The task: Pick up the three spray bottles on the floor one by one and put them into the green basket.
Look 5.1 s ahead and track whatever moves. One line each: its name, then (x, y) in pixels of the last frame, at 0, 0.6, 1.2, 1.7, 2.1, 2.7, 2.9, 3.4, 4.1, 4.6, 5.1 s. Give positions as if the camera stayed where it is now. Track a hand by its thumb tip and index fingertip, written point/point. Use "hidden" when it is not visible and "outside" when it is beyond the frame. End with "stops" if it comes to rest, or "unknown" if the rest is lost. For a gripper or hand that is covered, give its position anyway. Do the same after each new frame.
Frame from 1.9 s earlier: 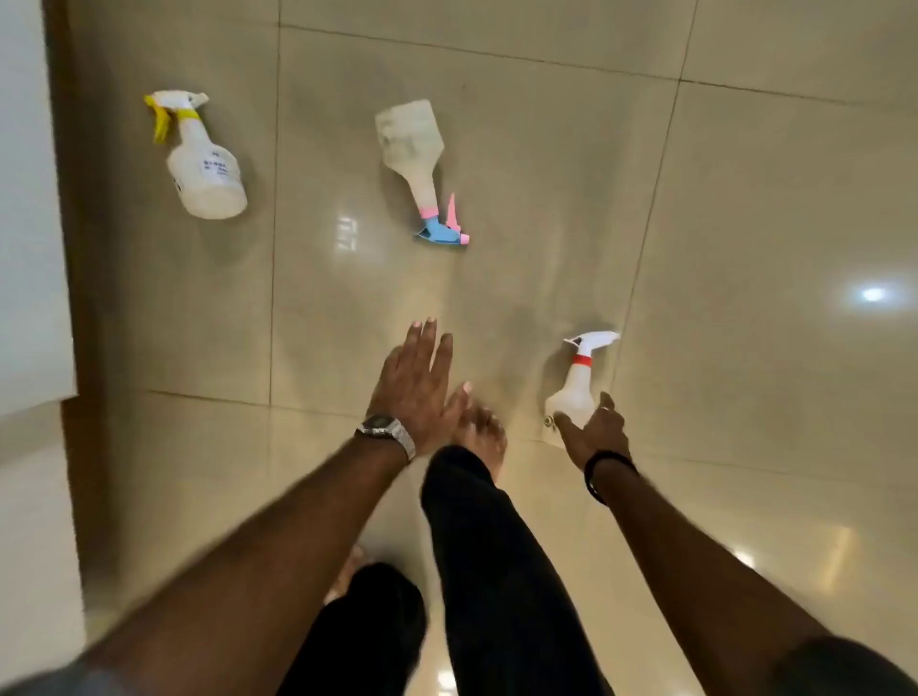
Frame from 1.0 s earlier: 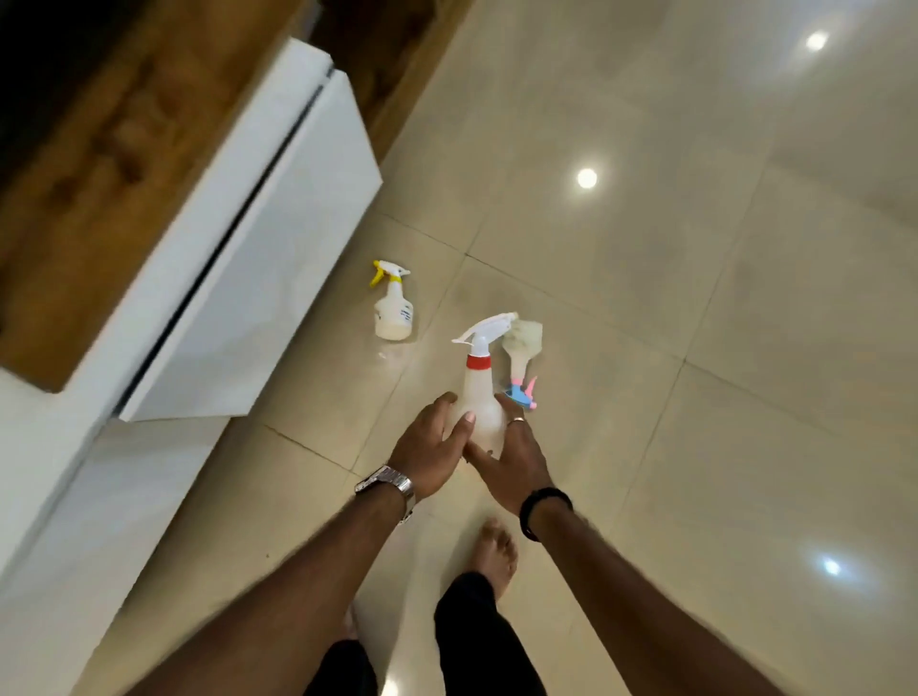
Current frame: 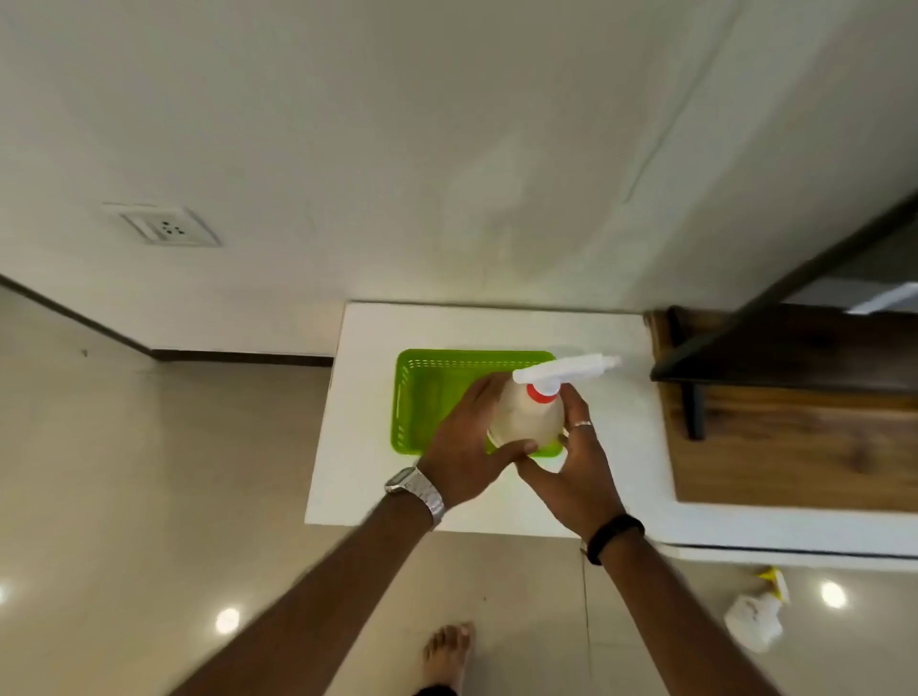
spray bottle with white trigger and red collar: (531, 408) (432, 379) stops
spray bottle with blue and pink trigger: outside outside outside outside outside outside outside outside outside (586, 648) (506, 384)
left hand: (525, 443)/(502, 378) (396, 418)/(380, 381) (399, 430)/(398, 406) (546, 590)/(546, 560) outside outside outside outside outside outside/(553, 600) (498, 437)/(462, 380)
right hand: (507, 452)/(531, 392) (415, 410)/(449, 375) (442, 421)/(476, 383) (580, 598)/(587, 554) outside outside outside outside outside (565, 683)/(583, 610) (478, 416)/(506, 377)

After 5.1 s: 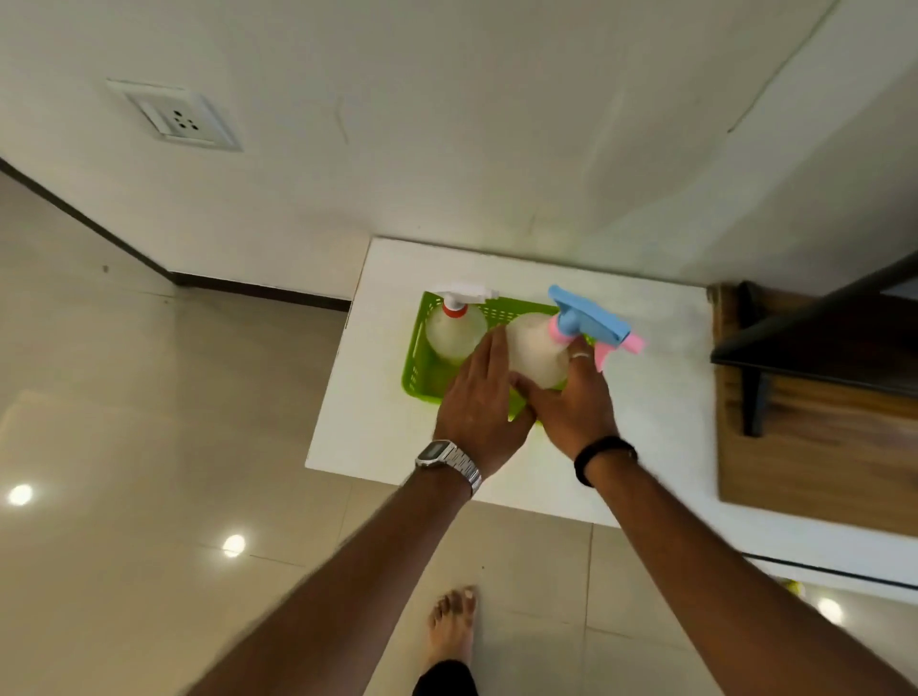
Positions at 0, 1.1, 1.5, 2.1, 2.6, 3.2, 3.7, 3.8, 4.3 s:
spray bottle with blue and pink trigger: (546, 343) (518, 336) stops
spray bottle with yellow trigger: (776, 626) (776, 626) (776, 626) (776, 626) (776, 639) outside outside outside (628, 551)
left hand: (531, 401)/(497, 331) (550, 535)/(554, 475) outside (822, 670)/(807, 622) (785, 643)/(758, 625) outside outside outside (585, 588)/(595, 498)
right hand: (510, 375)/(548, 335) (600, 475)/(641, 431) outside/(719, 685) outside (789, 658)/(785, 658) outside outside outside (586, 573)/(615, 528)

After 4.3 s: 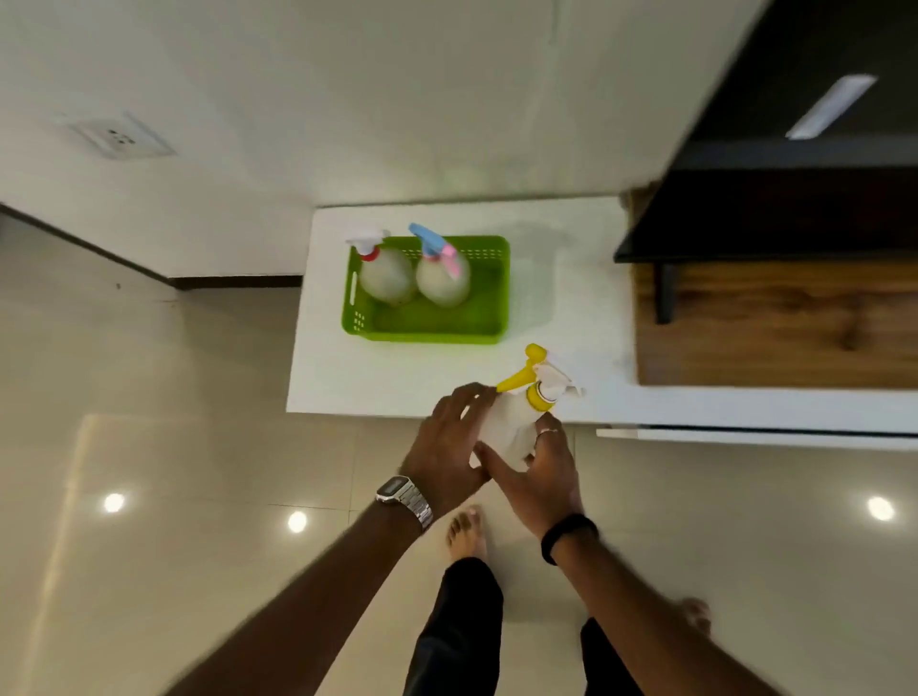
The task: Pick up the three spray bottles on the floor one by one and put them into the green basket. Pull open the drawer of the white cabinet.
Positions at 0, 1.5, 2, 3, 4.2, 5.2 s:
spray bottle with yellow trigger: (516, 420) (471, 305) stops
white cabinet drawer: hidden hidden hidden (447, 420) (464, 459) (452, 518)
left hand: (481, 452)/(486, 383) (438, 342)/(434, 300) (430, 392)/(418, 338) (302, 408)/(304, 401) (395, 511)/(388, 471) (378, 683)/(375, 639)
right hand: (474, 437)/(509, 406) (465, 311)/(488, 308) (486, 359)/(511, 320) (479, 476)/(483, 439) (469, 512)/(488, 471) (470, 648)/(484, 596)

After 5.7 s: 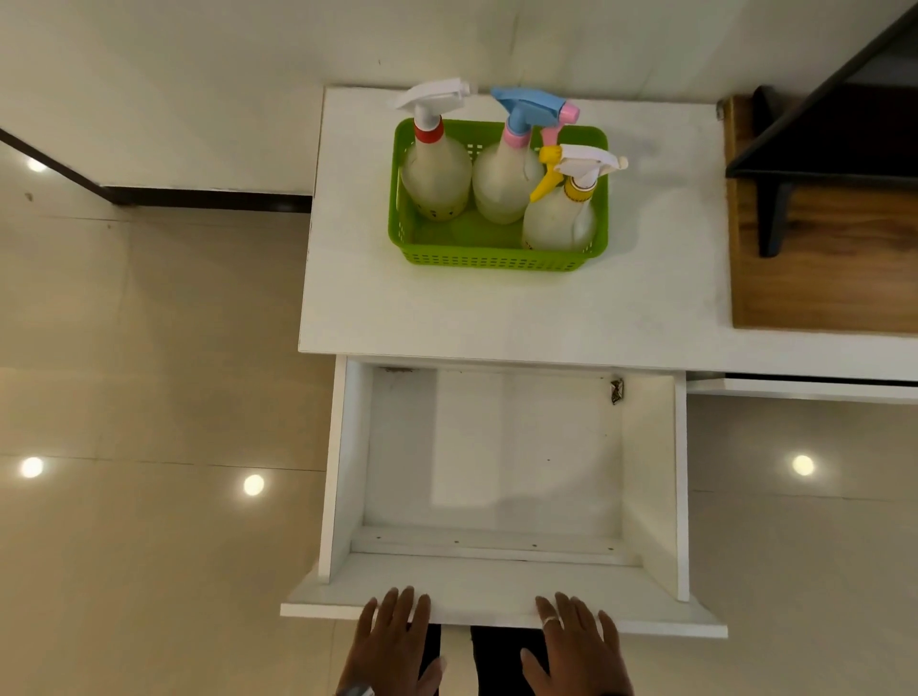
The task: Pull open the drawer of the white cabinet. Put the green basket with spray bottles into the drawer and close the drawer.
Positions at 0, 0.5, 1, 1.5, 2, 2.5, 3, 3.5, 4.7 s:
spray bottle with white trigger and red collar: (435, 164) (435, 164) (435, 169) (418, 330) (407, 513) (405, 502) (394, 499) (395, 500) (388, 504)
spray bottle with blue and pink trigger: (508, 171) (508, 171) (509, 174) (500, 333) (459, 468) (450, 476) (440, 483) stops
spray bottle with yellow trigger: (561, 214) (561, 214) (562, 218) (554, 393) (503, 506) (488, 509) (476, 518) stops
green plastic basket: (498, 197) (498, 197) (499, 198) (491, 356) (454, 489) (446, 493) (436, 498) (435, 497) (429, 502)
left hand: outside/(421, 637) (383, 277)/(386, 284) (392, 221)/(400, 238) (376, 396)/(388, 371) (371, 526)/(383, 506) (377, 521)/(382, 500) (408, 527)/(372, 491) (394, 504)/(381, 501) (347, 576)/(389, 591)
right hand: (516, 678)/(543, 624) (593, 293)/(608, 265) (605, 242)/(593, 237) (592, 428)/(587, 408) (529, 526)/(526, 512) (513, 526)/(516, 515) (505, 536)/(504, 520) (506, 542)/(509, 514) (611, 598)/(580, 609)

